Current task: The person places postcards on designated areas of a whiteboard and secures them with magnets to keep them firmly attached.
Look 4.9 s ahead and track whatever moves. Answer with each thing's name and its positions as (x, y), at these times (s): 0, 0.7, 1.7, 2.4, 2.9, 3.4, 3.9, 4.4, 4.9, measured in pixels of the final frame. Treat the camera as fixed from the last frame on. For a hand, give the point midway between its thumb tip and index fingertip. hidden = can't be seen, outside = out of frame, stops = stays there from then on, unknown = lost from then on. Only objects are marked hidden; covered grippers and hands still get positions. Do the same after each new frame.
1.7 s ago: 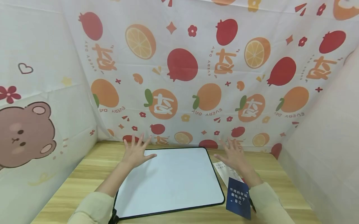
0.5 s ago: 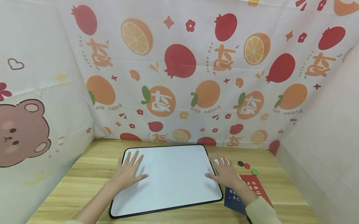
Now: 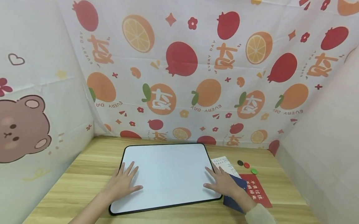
left hand: (130, 178) (125, 185) (124, 198) (122, 195) (121, 190) (124, 190) unknown
right hand: (195, 177) (195, 180) (195, 189) (194, 190) (192, 188) (190, 186) (188, 186) unknown

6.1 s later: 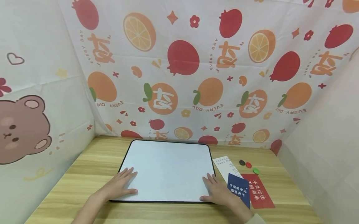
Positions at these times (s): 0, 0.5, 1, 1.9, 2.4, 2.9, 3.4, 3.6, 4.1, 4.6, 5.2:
left hand: (127, 183) (118, 175) (115, 179) stops
right hand: (192, 189) (191, 189) (192, 189) (192, 188) (196, 182) (205, 175) (219, 177) (223, 179) (228, 182) (232, 189) (232, 191)

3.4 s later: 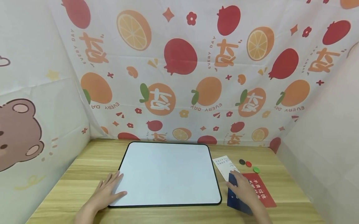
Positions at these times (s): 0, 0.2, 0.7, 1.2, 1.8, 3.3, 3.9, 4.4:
dark blue postcard: (237, 194) (237, 194) (237, 194) (237, 194) (239, 193) hidden (243, 192) (241, 186)
right hand: (219, 178) (224, 179) (228, 182) (233, 190) (233, 192) unknown

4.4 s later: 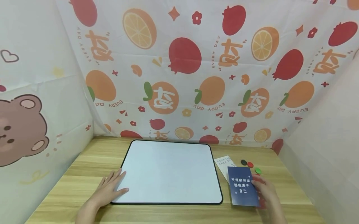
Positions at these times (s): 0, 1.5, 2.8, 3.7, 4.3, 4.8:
dark blue postcard: (243, 186) (219, 173) (209, 170) (206, 167) (204, 166) (202, 167)
right hand: (244, 180) (218, 167) (209, 165) (206, 163) (204, 162) (202, 162)

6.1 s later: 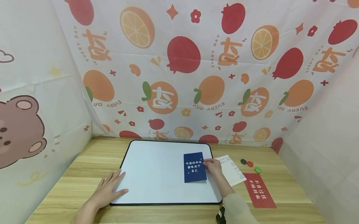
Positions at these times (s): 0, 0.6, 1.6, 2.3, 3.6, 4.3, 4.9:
right hand: (195, 163) (194, 165) (195, 164) (196, 163) (213, 161) (219, 161) (225, 161)

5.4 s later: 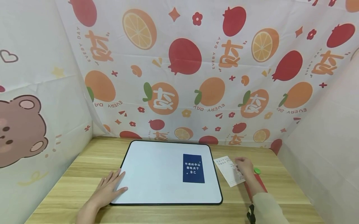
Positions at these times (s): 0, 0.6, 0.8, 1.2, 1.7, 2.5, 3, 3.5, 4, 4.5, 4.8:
green round magnet: (257, 170) (257, 170) (257, 170) (257, 170) (257, 170) (257, 170) (257, 170) (258, 170) (257, 169) (254, 168) (252, 166)
right hand: (228, 161) (232, 161) (235, 161) (240, 162) (247, 164) (251, 170) (250, 171) (250, 172) (248, 170) (246, 169) (242, 168)

